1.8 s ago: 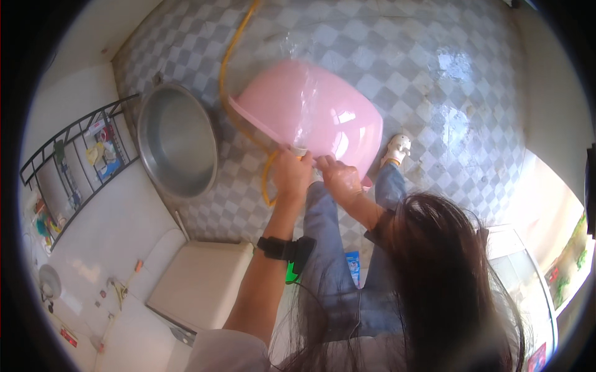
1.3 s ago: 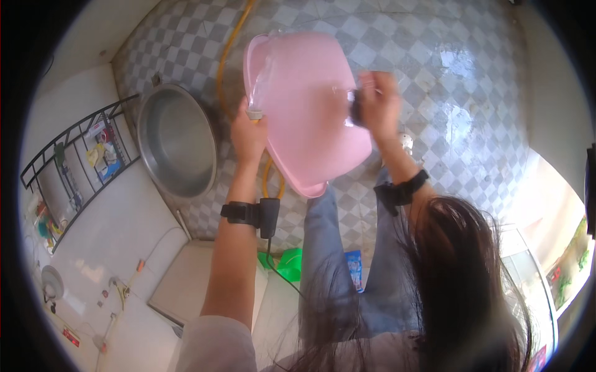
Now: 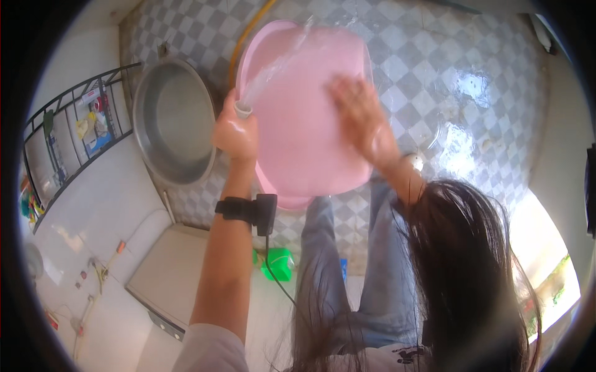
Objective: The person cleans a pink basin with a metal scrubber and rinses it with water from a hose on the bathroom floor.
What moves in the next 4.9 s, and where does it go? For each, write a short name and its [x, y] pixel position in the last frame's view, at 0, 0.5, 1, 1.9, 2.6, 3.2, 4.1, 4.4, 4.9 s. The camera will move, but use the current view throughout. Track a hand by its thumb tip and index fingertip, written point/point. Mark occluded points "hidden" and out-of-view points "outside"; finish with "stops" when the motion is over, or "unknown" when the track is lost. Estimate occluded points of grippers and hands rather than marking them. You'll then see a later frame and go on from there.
pink plastic basin: [305, 113] [311, 110] [323, 111] [370, 137] [407, 92] [370, 62] [370, 62] [370, 62] [377, 59]
yellow water hose: [242, 111] [253, 113] [269, 119] [297, 135] [311, 109] [338, 140] [346, 97] [361, 73] [347, 64]
left hand: [250, 100]/[245, 83] [256, 102]/[248, 86] [273, 110]/[265, 93] [294, 136]/[289, 131] [314, 115]/[303, 109] [352, 140]/[330, 134] [366, 84]/[349, 81] [389, 62]/[373, 52] [327, 88]/[318, 85]
right hand: [358, 105]/[342, 84] [322, 145]/[311, 121] [370, 91]/[363, 69] [389, 218]/[387, 214] [469, 121]/[472, 124] [516, 221]/[518, 214] [422, 89]/[413, 69] [346, 84]/[338, 92] [388, 135]/[377, 118]

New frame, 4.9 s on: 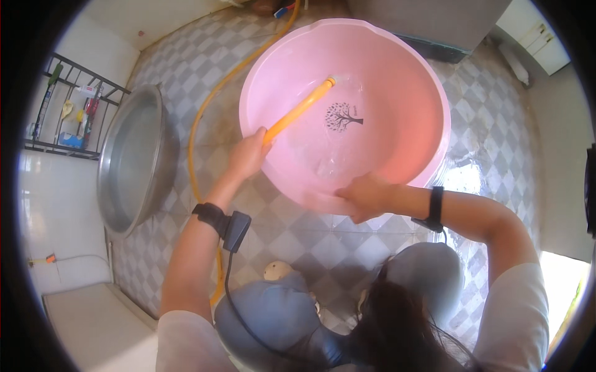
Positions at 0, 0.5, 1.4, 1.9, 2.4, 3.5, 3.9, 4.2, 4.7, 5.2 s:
pink plastic basin: [345, 116] [380, 155] [377, 147] [378, 147] [370, 150] [382, 141] stops
yellow water hose: [303, 108] [321, 129] [330, 93] [329, 83] [324, 82] [256, 153] [259, 154] [244, 150] [270, 170] [265, 140]
metal scrubber: hidden hidden [364, 164] [325, 104] hidden [396, 132] [396, 132] [396, 132] [393, 145] [285, 127]
left hand: [274, 140]/[265, 136] [295, 144]/[290, 127] [301, 112]/[296, 102] [303, 105]/[297, 103] [298, 102]/[298, 89] [207, 181]/[208, 164] [212, 169]/[213, 153] [185, 164]/[192, 147] [243, 187]/[237, 165] [248, 159]/[244, 143]
right hand: [359, 215]/[344, 192] [479, 167]/[470, 161] [370, 174]/[363, 156] [322, 93]/[331, 99] [442, 189]/[437, 183] [310, 183]/[303, 178] [334, 166]/[315, 148] [401, 126]/[396, 105] [408, 158]/[407, 140] [326, 127]/[319, 120]

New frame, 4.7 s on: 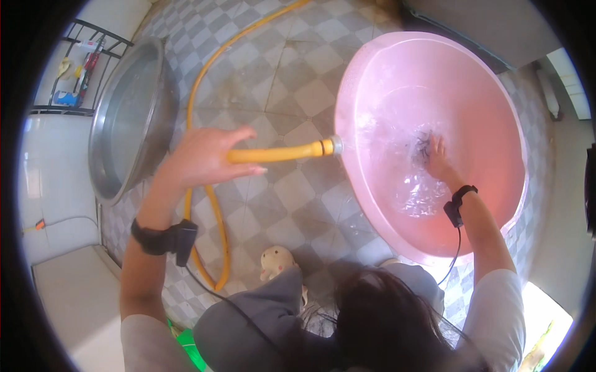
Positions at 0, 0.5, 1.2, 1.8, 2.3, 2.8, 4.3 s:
pink plastic basin: [431, 147] [431, 147] [431, 147] [431, 147] [431, 147] [431, 147] [451, 171]
yellow water hose: [287, 153] [287, 115] [288, 110] [290, 105] [285, 95] [281, 101] [394, 211]
metal scrubber: [425, 147] [350, 128] [306, 134] [320, 125] [330, 96] [335, 107] [491, 162]
left hand: [251, 169]/[247, 140] [262, 136]/[259, 115] [269, 127]/[263, 110] [271, 124]/[266, 110] [263, 114]/[258, 99] [263, 120]/[256, 104] [377, 209]/[378, 196]
right hand: [430, 159]/[433, 140] [364, 114]/[358, 104] [353, 123]/[346, 115] [360, 123]/[353, 114] [357, 94]/[352, 89] [354, 106]/[349, 99] [382, 237]/[396, 229]

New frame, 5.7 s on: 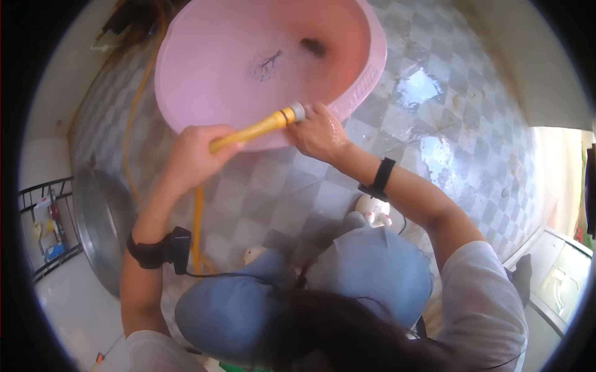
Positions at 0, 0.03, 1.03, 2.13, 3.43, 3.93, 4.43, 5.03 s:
pink plastic basin: [270, 67] [269, 67] [272, 55] [227, 79] [206, 81] [225, 69] [221, 78] [210, 79]
yellow water hose: [259, 128] [250, 130] [277, 112] [220, 152] [201, 179] [242, 140] [236, 155] [253, 116]
left hand: [244, 144]/[240, 136] [235, 145]/[232, 137] [263, 129]/[258, 123] [211, 166]/[206, 160] [197, 194]/[191, 198] [236, 154]/[230, 156] [232, 173]/[222, 178] [248, 131]/[240, 137]
right hand: [299, 135]/[299, 129] [292, 132]/[292, 126] [383, 64]/[362, 43] [309, 108]/[294, 93] [243, 158]/[226, 141] [328, 77]/[318, 64] [259, 144]/[254, 142] [317, 55]/[307, 52]

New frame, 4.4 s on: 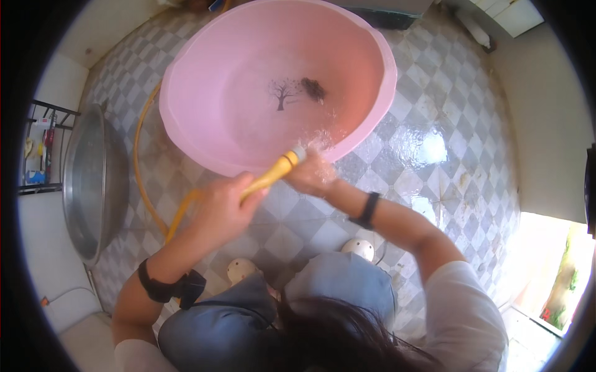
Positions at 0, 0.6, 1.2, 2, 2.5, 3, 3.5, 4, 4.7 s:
pink plastic basin: [279, 89] [270, 85] [275, 104] [314, 122] [305, 121] [298, 118] [286, 111] [279, 106] [305, 126]
yellow water hose: [275, 173] [301, 141] [259, 136] [200, 82] [215, 79] [206, 82] [204, 85] [213, 82] [211, 86]
metal scrubber: [313, 89] [313, 89] [313, 89] [313, 89] [304, 75] [247, 174] [199, 82] [348, 72] [306, 206]
left hand: [267, 189]/[252, 189] [293, 154]/[281, 156] [255, 147]/[243, 150] [201, 96]/[194, 105] [210, 90]/[204, 94] [200, 93]/[195, 98] [200, 97]/[194, 101] [206, 97]/[201, 96] [205, 97]/[198, 97]
right hand: [287, 165]/[283, 161] [369, 103]/[362, 96] [365, 173]/[355, 166] [343, 152]/[339, 140] [339, 99]/[347, 88] [280, 209]/[262, 190] [276, 130]/[271, 127] [413, 96]/[400, 89] [346, 231]/[333, 228]

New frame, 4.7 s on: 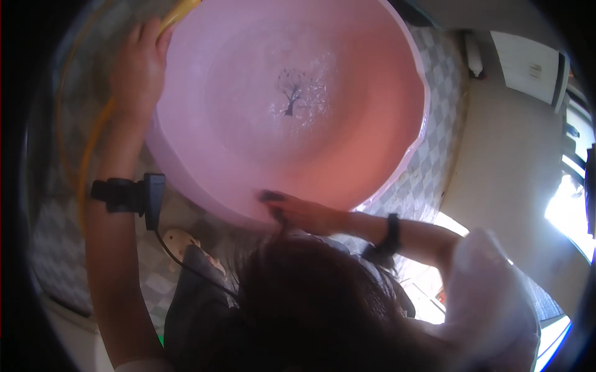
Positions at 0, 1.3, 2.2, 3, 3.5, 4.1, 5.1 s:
pink plastic basin: [289, 100] [263, 102] [258, 93] [291, 85] [292, 89] [300, 96] hidden
yellow water hose: [181, 11] [157, 20] [152, 20] outside [171, 8] [185, 75] [211, 147]
metal scrubber: [271, 198] [163, 172] [142, 146] [215, 69] [425, 127] [415, 311] hidden
left hand: [166, 26]/[156, 23] [155, 31]/[143, 31] [153, 31]/[141, 35] [154, 31]/[142, 34] [160, 28]/[148, 30] [174, 72]/[162, 60] [211, 154]/[197, 157]
right hand: [294, 213]/[280, 207] [211, 170]/[210, 163] [183, 141]/[184, 135] [225, 102]/[220, 96] [390, 123]/[389, 123] [380, 187]/[370, 195] unknown

